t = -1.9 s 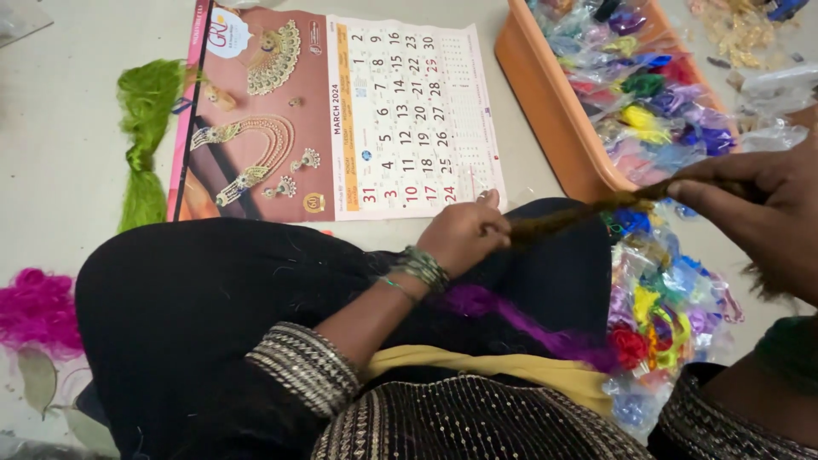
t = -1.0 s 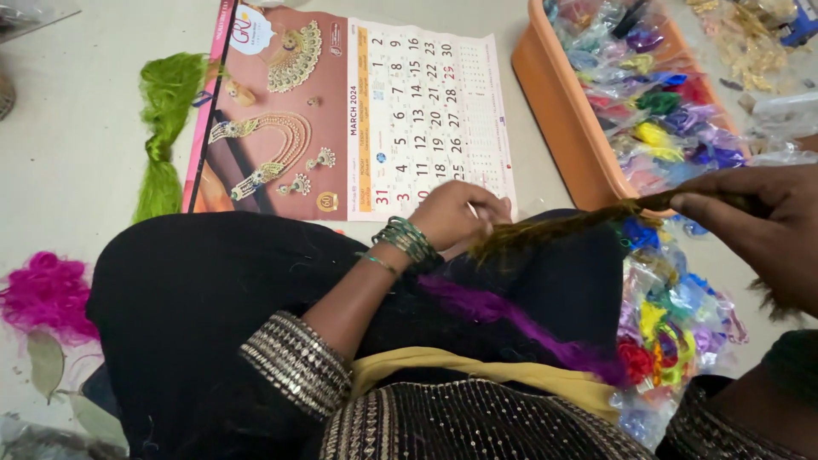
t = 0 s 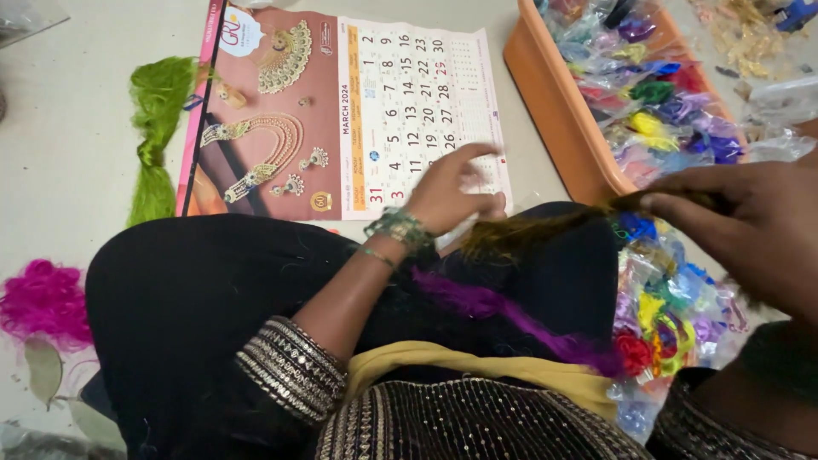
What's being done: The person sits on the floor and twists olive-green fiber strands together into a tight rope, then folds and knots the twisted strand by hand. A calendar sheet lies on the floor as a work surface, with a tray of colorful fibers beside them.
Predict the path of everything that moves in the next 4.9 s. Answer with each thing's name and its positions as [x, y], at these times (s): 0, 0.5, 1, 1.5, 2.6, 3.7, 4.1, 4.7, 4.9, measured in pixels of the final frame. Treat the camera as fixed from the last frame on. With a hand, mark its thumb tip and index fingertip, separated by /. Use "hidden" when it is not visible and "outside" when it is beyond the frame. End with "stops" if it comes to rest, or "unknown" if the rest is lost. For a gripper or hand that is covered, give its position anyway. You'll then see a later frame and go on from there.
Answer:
olive-green fiber bundle: [611, 208] [610, 200] [622, 200] [639, 191] [462, 162] [404, 141] [417, 141] [419, 147] [410, 142]
left hand: [495, 209]/[498, 158] [440, 211]/[450, 214] [388, 202]/[378, 198] [600, 221]/[611, 231] [353, 137]/[371, 155] [390, 137]/[412, 148] [408, 149]/[417, 156] [414, 157]/[419, 165] [403, 149]/[415, 156]
right hand: [651, 203]/[651, 195] [673, 200]/[671, 193] [678, 195]/[675, 189] [666, 194]/[664, 184] [551, 189]/[535, 173] [434, 139]/[409, 146] [423, 159]/[412, 159] [424, 169]/[417, 165] [418, 167]/[406, 162]

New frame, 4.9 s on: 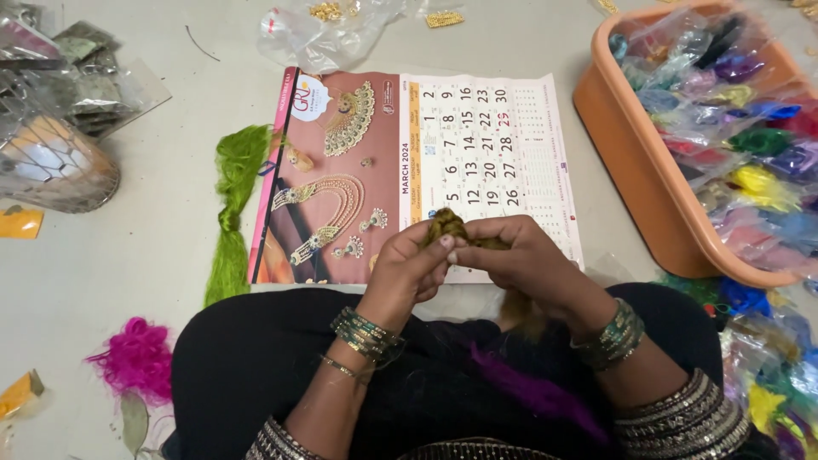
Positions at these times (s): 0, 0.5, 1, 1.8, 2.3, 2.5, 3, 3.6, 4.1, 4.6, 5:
olive-green fiber bundle: [454, 230] [456, 232] [503, 252] [553, 339] [621, 343] [633, 352] [670, 383] [615, 375] [443, 239] [445, 245] [453, 225]
left hand: [446, 238]/[459, 243] [456, 242]/[450, 224] [488, 253]/[484, 227] [519, 320]/[526, 307] [575, 344]/[576, 322] [596, 365]/[596, 341] [617, 383]/[620, 376] [585, 352]/[581, 367] [436, 221]/[443, 241] [426, 222]/[441, 236] [449, 236]/[450, 227]
right hand: [462, 256]/[450, 248] [483, 243]/[475, 253] [520, 250]/[531, 272] [563, 378]/[567, 356] [635, 372]/[629, 352] [651, 363]/[638, 348] [703, 399]/[682, 375] [612, 330]/[583, 320] [460, 270]/[454, 228] [462, 221]/[454, 203] [477, 221]/[469, 201]

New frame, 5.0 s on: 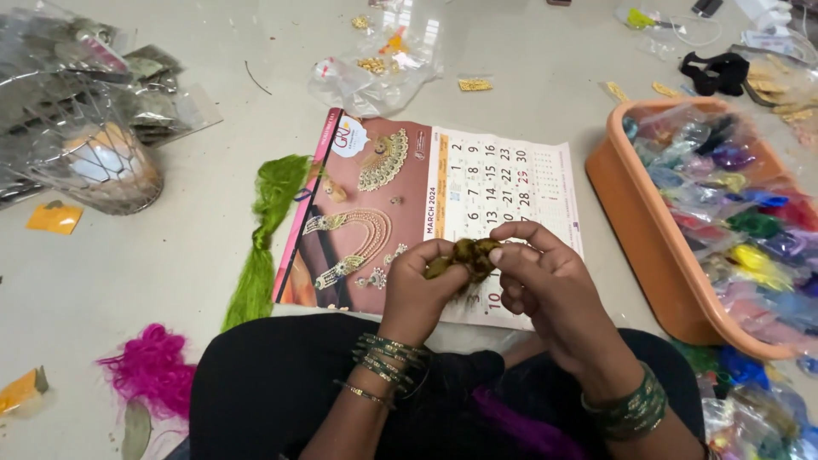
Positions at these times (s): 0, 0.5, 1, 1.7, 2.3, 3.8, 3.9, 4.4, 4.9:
olive-green fiber bundle: [473, 258] [480, 258] [479, 261] [482, 265] [484, 262] [503, 275] [505, 272] [518, 254] [524, 259]
left hand: [467, 269]/[467, 261] [465, 271]/[477, 263] [468, 272]/[476, 257] [465, 270]/[472, 282] [481, 275]/[484, 278] [467, 285]/[473, 272] [465, 288]/[479, 277] [447, 252]/[464, 246] [449, 260]/[460, 258]
right hand: [499, 255]/[491, 238] [506, 252]/[499, 236] [511, 248]/[501, 238] [522, 260]/[506, 256] [510, 277]/[505, 257] [536, 287]/[516, 267] [543, 280]/[526, 267] [563, 265]/[544, 244] [573, 270]/[554, 249]

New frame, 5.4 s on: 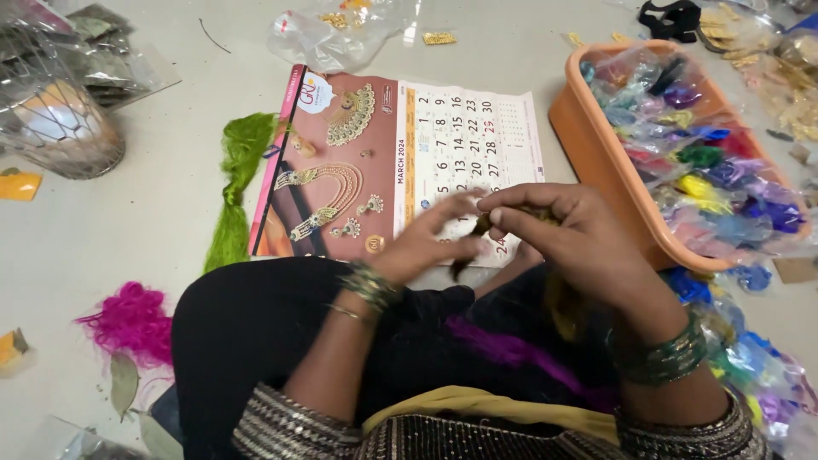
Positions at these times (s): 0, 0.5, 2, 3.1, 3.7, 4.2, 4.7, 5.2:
olive-green fiber bundle: [488, 225] [494, 218] [462, 243] [487, 212] [463, 210] [478, 214] [487, 202] [489, 233]
left hand: [478, 238]/[483, 198] [441, 219]/[443, 212] [450, 235]/[467, 262] [466, 205]/[480, 209] [444, 192]/[458, 217] [443, 205]/[448, 222] [440, 211]/[437, 204] [463, 252]/[461, 230]
right hand: [507, 215]/[488, 205] [552, 243]/[532, 225] [482, 209]/[464, 212] [504, 203]/[489, 206] [471, 229]/[468, 190] [507, 214]/[504, 201] [534, 200]/[515, 189] [488, 220]/[473, 216]

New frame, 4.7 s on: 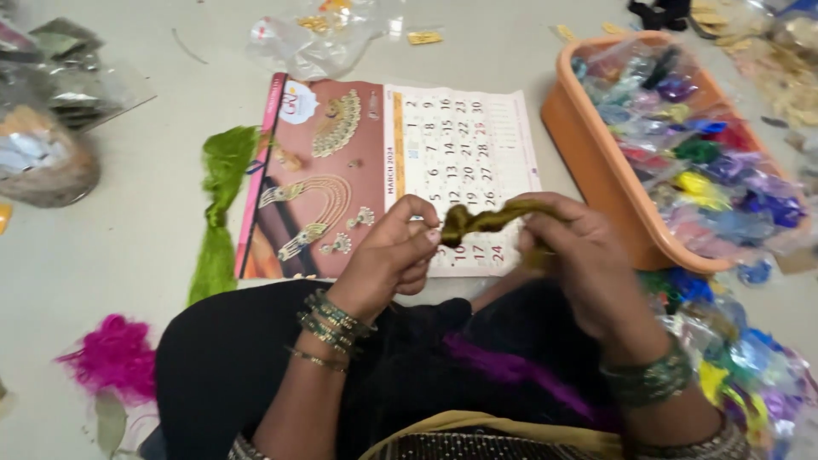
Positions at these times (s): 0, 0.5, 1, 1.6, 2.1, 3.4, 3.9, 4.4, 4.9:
olive-green fiber bundle: [483, 221] [488, 248] [527, 158] [509, 183] stops
left hand: [436, 237]/[432, 230] [462, 272]/[458, 249] [376, 229]/[389, 227] [356, 205]/[358, 197] [345, 202]/[347, 191] [430, 249]/[429, 222] [415, 257]/[403, 274] [381, 269]/[381, 266] [392, 260]/[387, 261]
right hand: [533, 220]/[511, 208] [485, 239]/[470, 233] [521, 162]/[517, 157] [468, 273]/[459, 268] [474, 295]/[480, 286] [451, 223]/[442, 225] [449, 221]/[446, 224] [465, 211]/[461, 214] [460, 215]/[454, 215]

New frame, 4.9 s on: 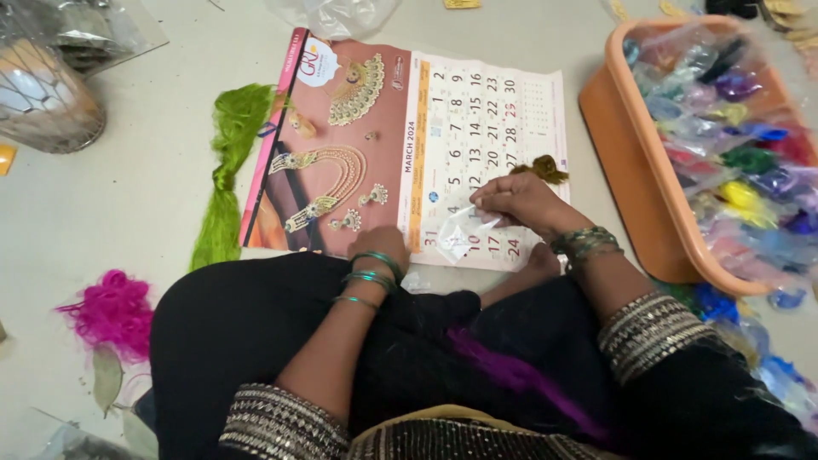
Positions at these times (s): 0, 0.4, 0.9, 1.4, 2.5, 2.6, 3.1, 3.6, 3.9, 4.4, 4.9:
olive-green fiber bundle: [543, 169] [543, 169] [543, 169] [539, 173] [488, 170] [489, 176] [506, 181] [478, 195] [461, 194] [447, 206] [446, 198]
small clear plastic pouch: [460, 230] [452, 213] [443, 217] [445, 212] [443, 200] [443, 197] [447, 196] [444, 195] [442, 199] [417, 210] [415, 198]
left hand: [405, 242]/[400, 242] [423, 203]/[433, 205] [428, 206]/[431, 208] [425, 205]/[428, 202] [432, 191]/[427, 186] [432, 190]/[427, 185] [430, 192]/[432, 180] [438, 197]/[438, 182] [435, 190]/[438, 181] [392, 190]/[399, 189] [400, 203]/[403, 173]
right hand: [483, 202]/[477, 201] [474, 193]/[467, 191] [464, 203]/[455, 191] [550, 147]/[548, 136] [494, 158]/[473, 141] [491, 169]/[472, 158] [514, 156]/[490, 153] [486, 170]/[459, 189] [473, 176]/[451, 187] [446, 203]/[437, 196] [448, 195]/[427, 184]

